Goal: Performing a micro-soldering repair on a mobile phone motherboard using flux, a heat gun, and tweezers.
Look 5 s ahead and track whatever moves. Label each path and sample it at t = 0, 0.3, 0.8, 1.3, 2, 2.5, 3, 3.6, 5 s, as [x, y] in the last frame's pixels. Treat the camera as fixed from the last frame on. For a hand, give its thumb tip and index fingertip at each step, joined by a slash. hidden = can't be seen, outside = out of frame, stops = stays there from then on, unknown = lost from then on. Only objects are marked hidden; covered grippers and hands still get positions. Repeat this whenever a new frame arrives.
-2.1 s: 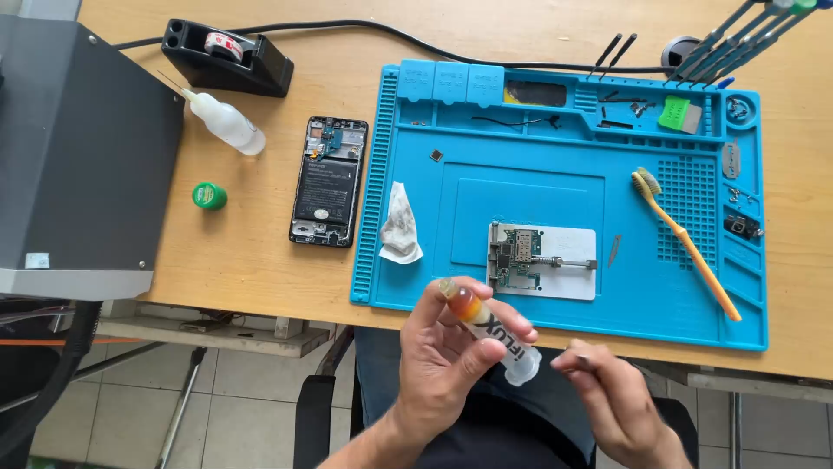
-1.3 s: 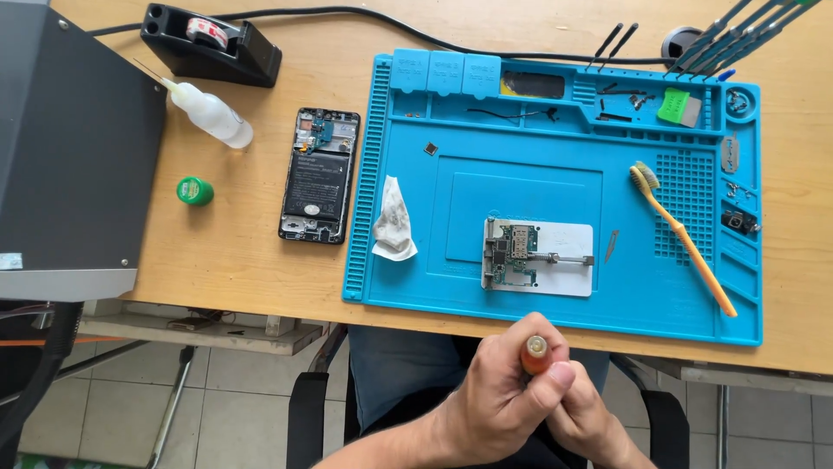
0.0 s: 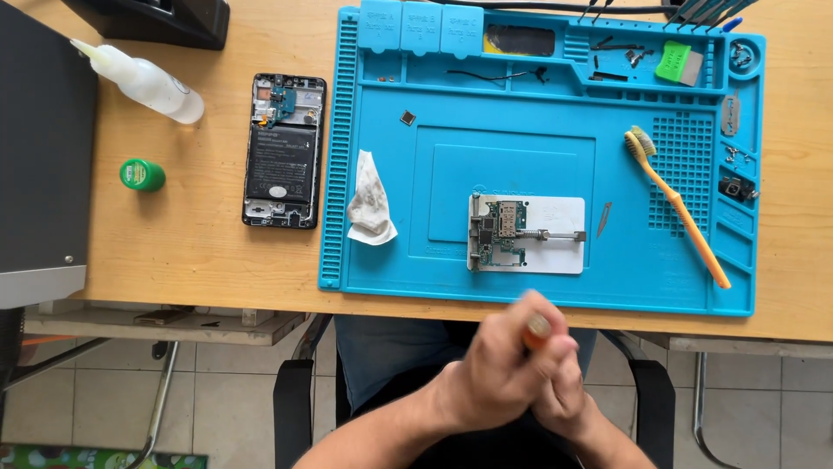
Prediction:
clear flux syringe with amber tip: [536, 334] [463, 271] [511, 289] [589, 311] [390, 277] [490, 294] [606, 335] [771, 164] [749, 159]
metal tweezers: hidden [561, 355] [783, 352] [775, 329] [520, 130] [526, 136] stops
orange toothbrush: [678, 205] [678, 205] [678, 205] [678, 205] [760, 216] outside [764, 274] outside outside
left hand: [565, 341]/[559, 338] [458, 271]/[471, 261] [493, 290]/[500, 261] [581, 328]/[575, 298] [390, 303]/[339, 268] [476, 313]/[446, 306] [596, 354]/[575, 346] [399, 237]/[374, 206] [390, 234]/[381, 211]
right hand: [524, 386]/[526, 405] [568, 354]/[552, 356] outside/[808, 374] [804, 339]/[758, 333] [528, 143]/[531, 110] [822, 228]/outside [718, 300]/[738, 266] outside outside

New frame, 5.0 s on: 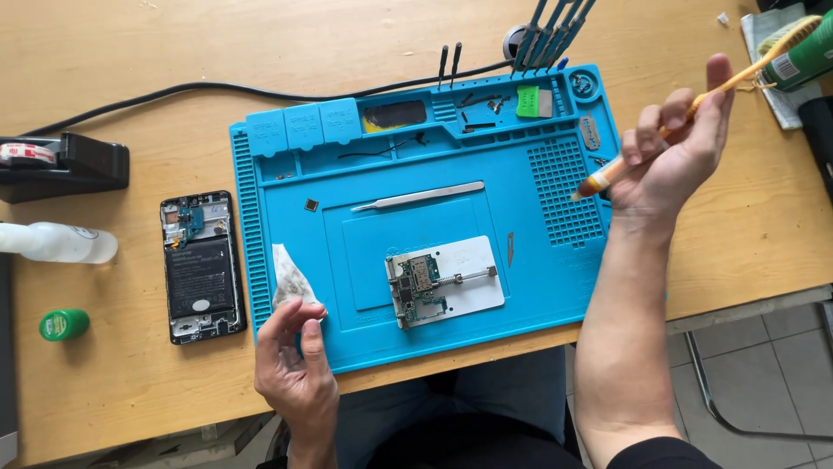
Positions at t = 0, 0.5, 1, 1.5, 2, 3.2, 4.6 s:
clear flux syringe with amber tip: [614, 171] [616, 177] [615, 175] [553, 242] [571, 268] [533, 382] [519, 372]
orange toothbrush: [726, 85] [723, 105] [725, 108] [647, 134] [649, 171] [625, 228] [669, 297]
left hand: [309, 322]/[296, 302] [309, 320]/[321, 306] [297, 328]/[318, 311] [561, 267]/[531, 238] [560, 302]/[554, 311] [605, 435]/[572, 386] [568, 352]/[561, 408]
right hand: [717, 96]/[715, 58] [745, 101]/[714, 94] [741, 109]/[709, 115] [656, 145]/[631, 151] [675, 174]/[641, 185] [643, 254]/[633, 248] [726, 285]/[705, 309]

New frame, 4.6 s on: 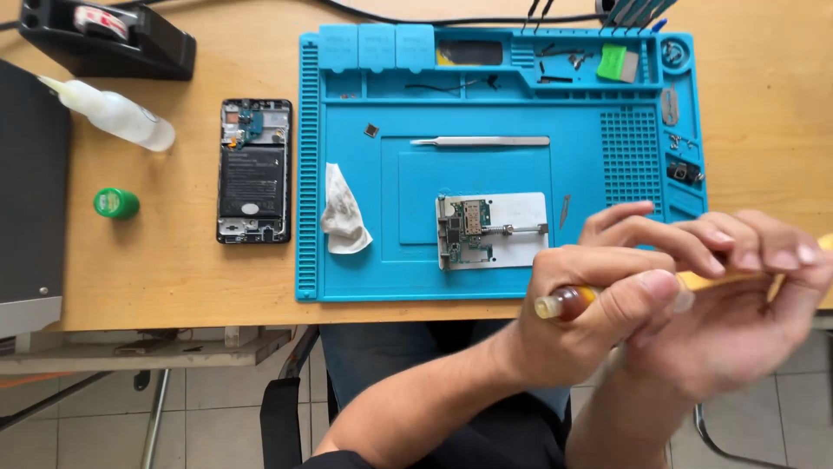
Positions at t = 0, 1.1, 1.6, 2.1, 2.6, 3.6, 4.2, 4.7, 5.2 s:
clear flux syringe with amber tip: [599, 300] [421, 262] [320, 243] [345, 252] [369, 273] [404, 318] [397, 291] [384, 281] [390, 272]
metal tweezers: [482, 141] [482, 141] [482, 141] [466, 137] [629, 213] [492, 376] [569, 309] [546, 304] [569, 349]
orange toothbrush: [742, 271] [708, 262] [569, 111] stops
left hand: [667, 280]/[636, 342] [449, 243]/[477, 275] [345, 243]/[340, 224] [367, 248]/[363, 228] [378, 259]/[383, 246] [405, 296]/[420, 285] [417, 267]/[420, 250] [422, 257]/[425, 244] [401, 252]/[389, 227]
right hand: [824, 257]/[800, 275] outside/[784, 315] [489, 145]/[483, 109] [474, 137]/[482, 134] [596, 209]/[596, 178] [518, 435]/[488, 381] [554, 292]/[514, 289] [554, 291]/[519, 290] [572, 342]/[536, 325]

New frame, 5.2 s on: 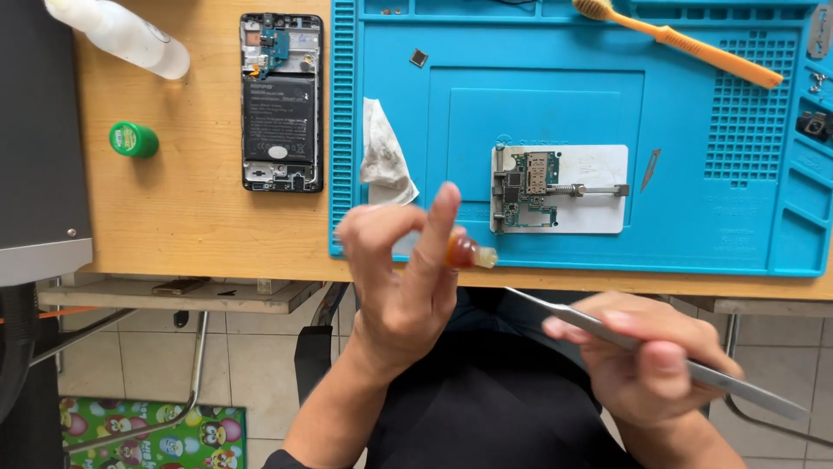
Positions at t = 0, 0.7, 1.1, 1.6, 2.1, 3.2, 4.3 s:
clear flux syringe with amber tip: [442, 248] [469, 297] [428, 268] [354, 247] [496, 286] [528, 323] [526, 314]
metal tweezers: [651, 350] [710, 345] [729, 312] [733, 298] [787, 307] [751, 324] [647, 403]
left hand: [454, 222]/[447, 195] [473, 306]/[507, 232] [382, 241]/[420, 218] [303, 225]/[335, 196] [522, 292]/[521, 262] [561, 337]/[548, 277] [536, 302]/[547, 293]
right hand: [659, 346]/[612, 318] [745, 381]/[712, 321] [744, 382]/[732, 313] [750, 377]/[754, 293] [820, 410]/[824, 303] [809, 418]/[776, 295] [674, 448]/[679, 402]

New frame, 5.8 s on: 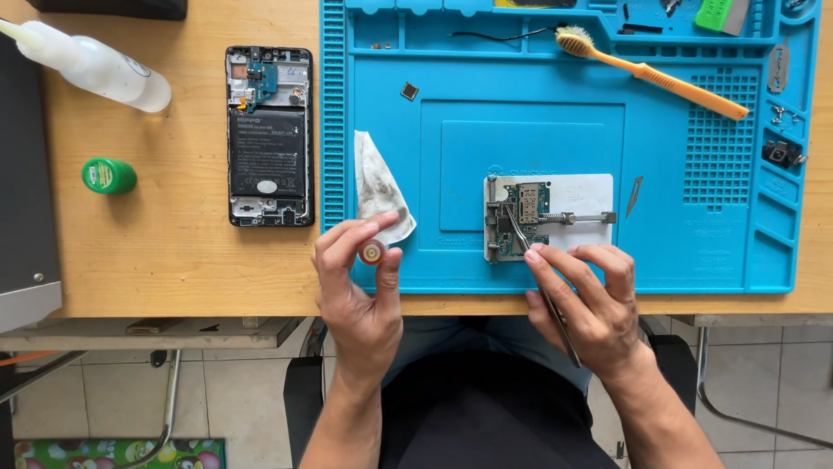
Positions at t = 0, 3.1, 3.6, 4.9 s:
clear flux syringe with amber tip: [372, 253] [195, 260] stops
metal tweezers: [540, 280] [552, 281] [556, 291] [555, 292]

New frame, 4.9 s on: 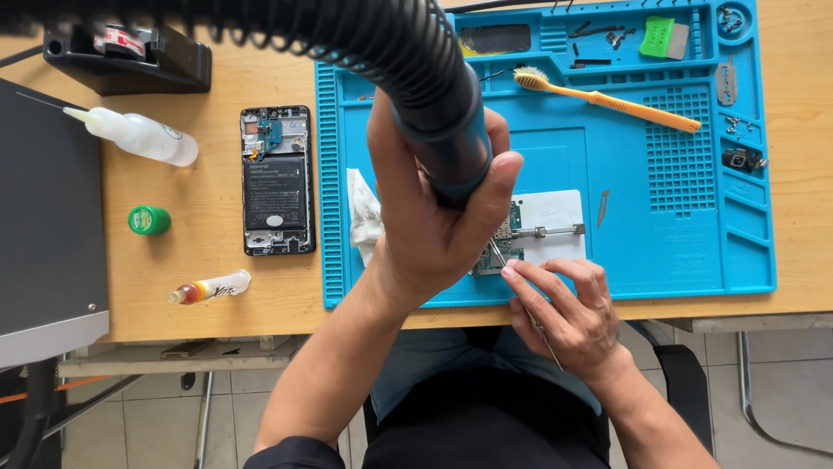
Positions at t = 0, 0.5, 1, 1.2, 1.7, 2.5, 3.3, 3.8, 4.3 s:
clear flux syringe with amber tip: [211, 288] [211, 288] [211, 288] [211, 288] [211, 288] [211, 288] [253, 294] [453, 367] [464, 372]
metal tweezers: [526, 302] [528, 305] [528, 305] [531, 304] [557, 309] [577, 241] [679, 270] [589, 468] [577, 468]
left hand: [509, 161]/[421, 68] [519, 162]/[432, 72] [514, 161]/[430, 70] [517, 163]/[434, 77] [109, 47]/[174, 38] unknown
right hand: [516, 293]/[505, 271] [517, 293]/[505, 272] [517, 293]/[507, 272] [519, 296]/[510, 272] [549, 312]/[546, 287] [575, 271]/[576, 245] [674, 285]/[682, 262] outside/[577, 438] outside/[564, 433]

